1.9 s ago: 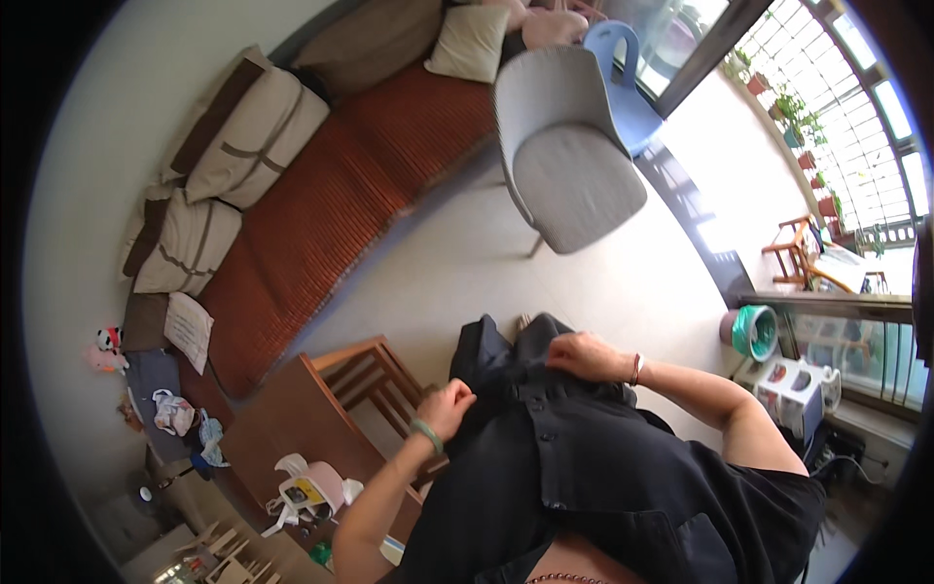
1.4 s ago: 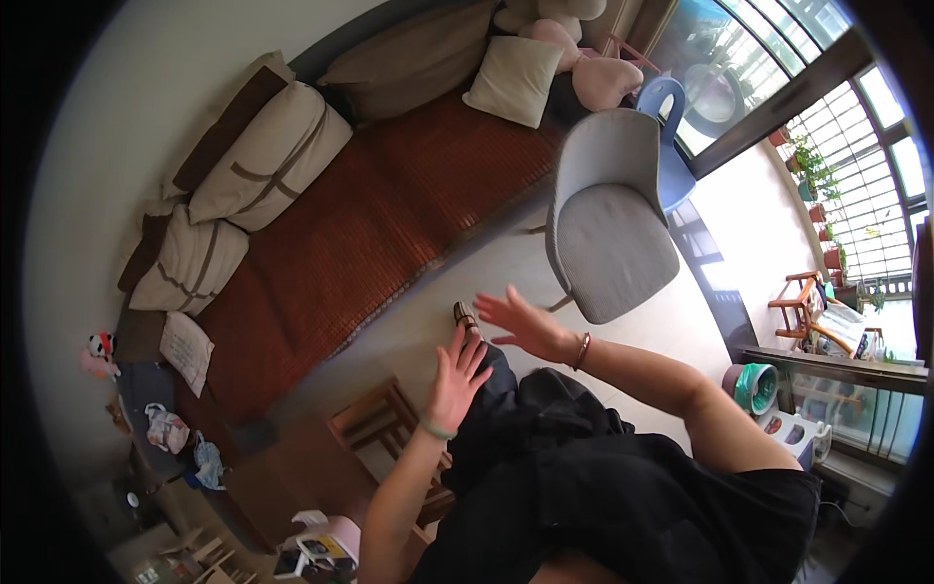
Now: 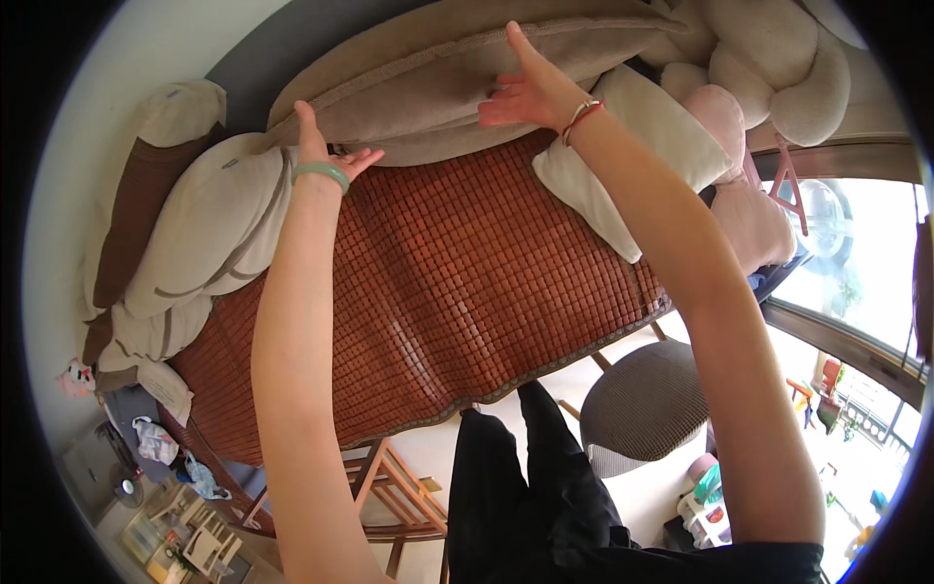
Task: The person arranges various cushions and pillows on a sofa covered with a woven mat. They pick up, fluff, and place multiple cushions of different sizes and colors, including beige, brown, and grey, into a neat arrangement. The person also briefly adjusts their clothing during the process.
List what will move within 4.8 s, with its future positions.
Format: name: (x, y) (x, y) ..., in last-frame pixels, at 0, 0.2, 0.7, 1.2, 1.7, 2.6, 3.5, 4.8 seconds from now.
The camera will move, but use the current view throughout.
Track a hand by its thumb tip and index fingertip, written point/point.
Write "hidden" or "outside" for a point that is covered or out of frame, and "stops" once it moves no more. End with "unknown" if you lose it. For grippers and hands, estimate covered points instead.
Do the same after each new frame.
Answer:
large taupe-brown cushion: (452, 85) (436, 95) (441, 201) (433, 361) (416, 470) (682, 513) (601, 484) (601, 484)
beige cushion with crossed brown stripes: (216, 226) (216, 226) (216, 226) (216, 226) (216, 226) (216, 226) (216, 226) (218, 259)
beige cushion with brown ribbed panel: (140, 197) (140, 197) (140, 197) (140, 197) (140, 197) (140, 197) (140, 197) (159, 230)
left hand: (298, 97)/(323, 144) (321, 137)/(316, 143) (407, 350)/(409, 335) (362, 425)/(372, 419) (422, 479)/(430, 470) (654, 496)/(651, 467) (316, 421)/(341, 384) (211, 297)/(224, 290)
right hand: (511, 25)/(504, 83) (501, 28)/(504, 76) (507, 187)/(514, 178) (431, 454)/(453, 447) outside (675, 540)/(676, 539) (369, 446)/(349, 420) (164, 204)/(131, 188)

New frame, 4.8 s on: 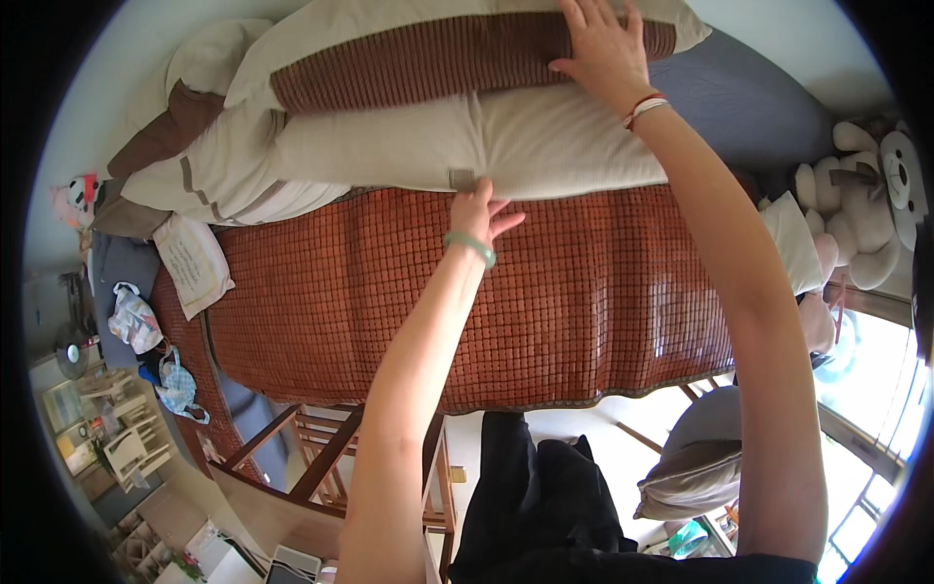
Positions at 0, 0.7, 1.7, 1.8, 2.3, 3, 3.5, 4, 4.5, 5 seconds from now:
beige cushion with crossed brown stripes: (470, 143) (522, 338) hidden hidden (706, 514) (763, 492) (764, 479) (757, 447) (757, 473) (285, 512)
beige cushion with brown ribbed panel: (460, 55) (559, 263) hidden hidden (783, 520) (803, 518) hidden (813, 540) (813, 523) (826, 526)
left hand: (489, 176)/(491, 180) (462, 316)/(444, 300) unknown
right hand: (562, 49)/outside (616, 284)/(618, 268) unknown

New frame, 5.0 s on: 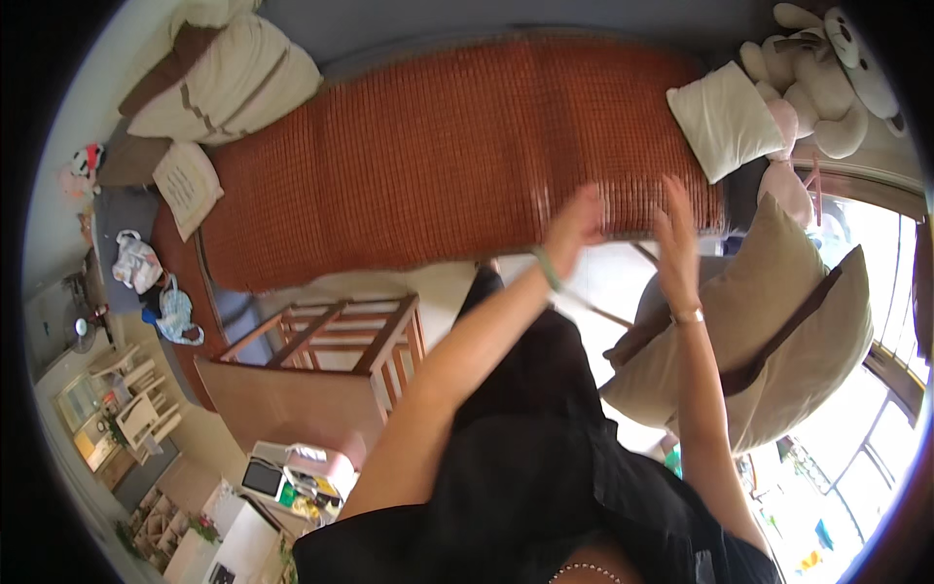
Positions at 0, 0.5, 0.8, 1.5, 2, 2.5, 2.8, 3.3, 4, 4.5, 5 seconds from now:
beige cushion with crossed brown stripes: (233, 85) (233, 85) (233, 85) (233, 85) (233, 85) (233, 85) (222, 99) (172, 124) (156, 310) (183, 353) (183, 353)
beige cushion with brown ribbed panel: (168, 61) (168, 61) (168, 61) (168, 61) (168, 61) (168, 61) (190, 64) (159, 61) (116, 261) (175, 272) (190, 249)
left hand: (581, 191)/(592, 189) (336, 185)/(363, 169) (286, 179)/(311, 159) (204, 173)/(223, 161) (186, 147)/(211, 141) (185, 100)/(214, 103) (205, 88)/(223, 94) (148, 139)/(159, 157) (115, 336)/(119, 329) (179, 288)/(179, 293) (188, 228)/(214, 230)
right hand: (663, 213)/(671, 182) (418, 125)/(420, 116) (326, 130)/(335, 123) (207, 122)/(220, 105) (185, 96)/(192, 66) (195, 60)/(169, 49) (211, 57)/(205, 44) (150, 40)/(148, 23) (102, 240)/(105, 242) (183, 248)/(189, 243) (194, 186)/(206, 179)

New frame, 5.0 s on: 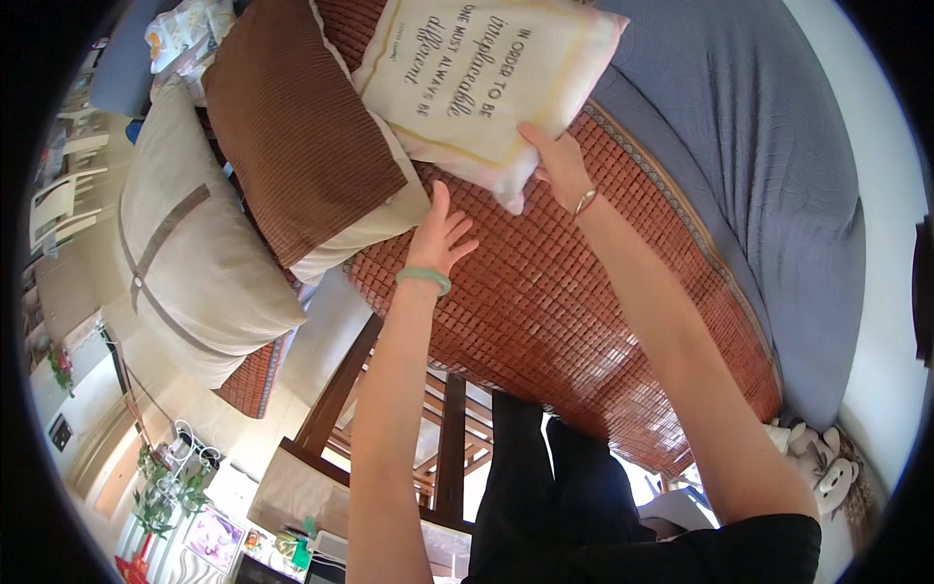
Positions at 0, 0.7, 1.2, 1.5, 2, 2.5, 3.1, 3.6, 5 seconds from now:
small pillow with printed text: (482, 80) (295, 120) (294, 148) (324, 170) stops
long reddish-brown woven mat: (584, 299) (584, 299) (584, 299) (641, 286) (647, 288) (696, 284) (653, 236) (636, 243) (726, 347)
left hand: (434, 184)/(440, 206) (224, 245)/(209, 233) (352, 193)/(341, 173) (540, 151)/(546, 117) (595, 125)/(588, 108) (636, 81)/(623, 66) (600, 69)/(585, 43) (530, 13)/outside (720, 270)/(733, 251)
right hand: (524, 127)/(532, 129) (377, 242)/(373, 205) (665, 230)/(663, 224) (682, 232)/(694, 220) (697, 236)/(699, 241) (751, 234)/(755, 245) (707, 200)/(710, 211) (716, 202)/(713, 210) (767, 302)/(767, 305)

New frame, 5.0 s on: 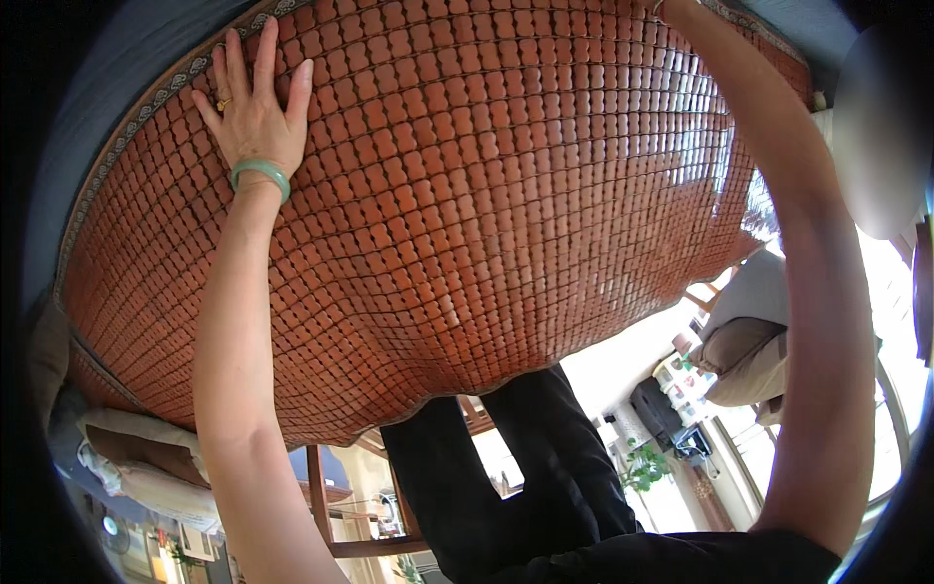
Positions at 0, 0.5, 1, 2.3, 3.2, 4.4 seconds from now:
long reddish-brown woven mat: (467, 204) (495, 186) (489, 170) (489, 170) (489, 170) (560, 200)
left hand: (307, 73)/(275, 24) (297, 72)/(270, 26) (283, 74)/(254, 31) (775, 134)/(783, 113) (755, 224)/(760, 195) (721, 275)/(725, 269)
right hand: outside outside (586, 30)/outside (776, 150)/(784, 145) (779, 154)/(785, 143) (773, 189)/(777, 189)

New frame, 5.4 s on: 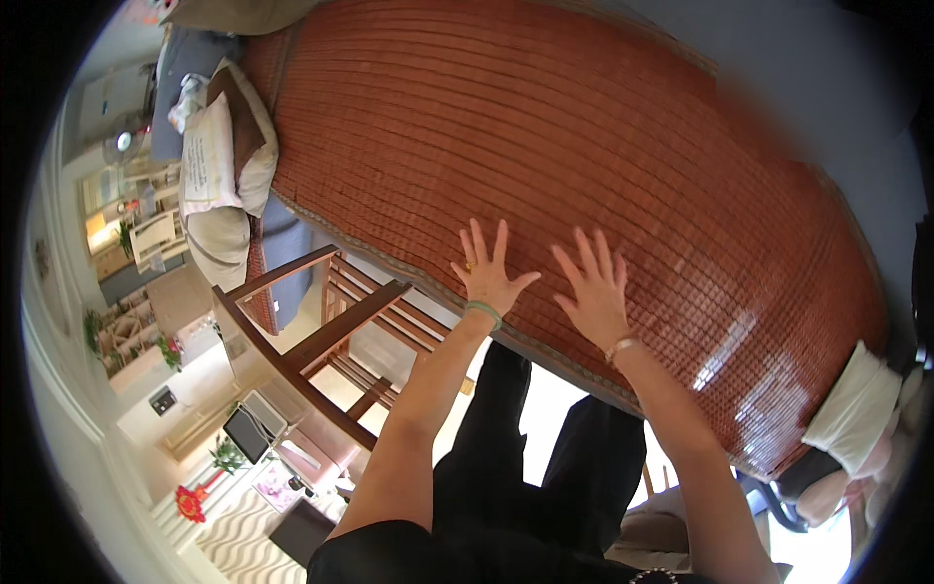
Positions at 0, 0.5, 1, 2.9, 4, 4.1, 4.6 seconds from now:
beige cushion with crossed brown stripes: (219, 245) (219, 245) (219, 245) (210, 247) (213, 129) (210, 121) (257, 119)
beige cushion with brown ribbed panel: (248, 131) (248, 131) (248, 131) (221, 169) (182, 93) stops
left hand: (539, 271)/(505, 222) (400, 163)/(378, 143) (406, 168)/(388, 146) (240, 243)/(257, 240) (255, 29)/(296, 12) (249, 28)/(294, 15) (206, 169)/(217, 177)
right hand: (569, 292)/(568, 245) (454, 116)/(454, 80) (463, 111)/(465, 76) (229, 146)/(235, 146) (309, 75)/(344, 67) (312, 79)/(348, 69) (315, 57)/(367, 46)

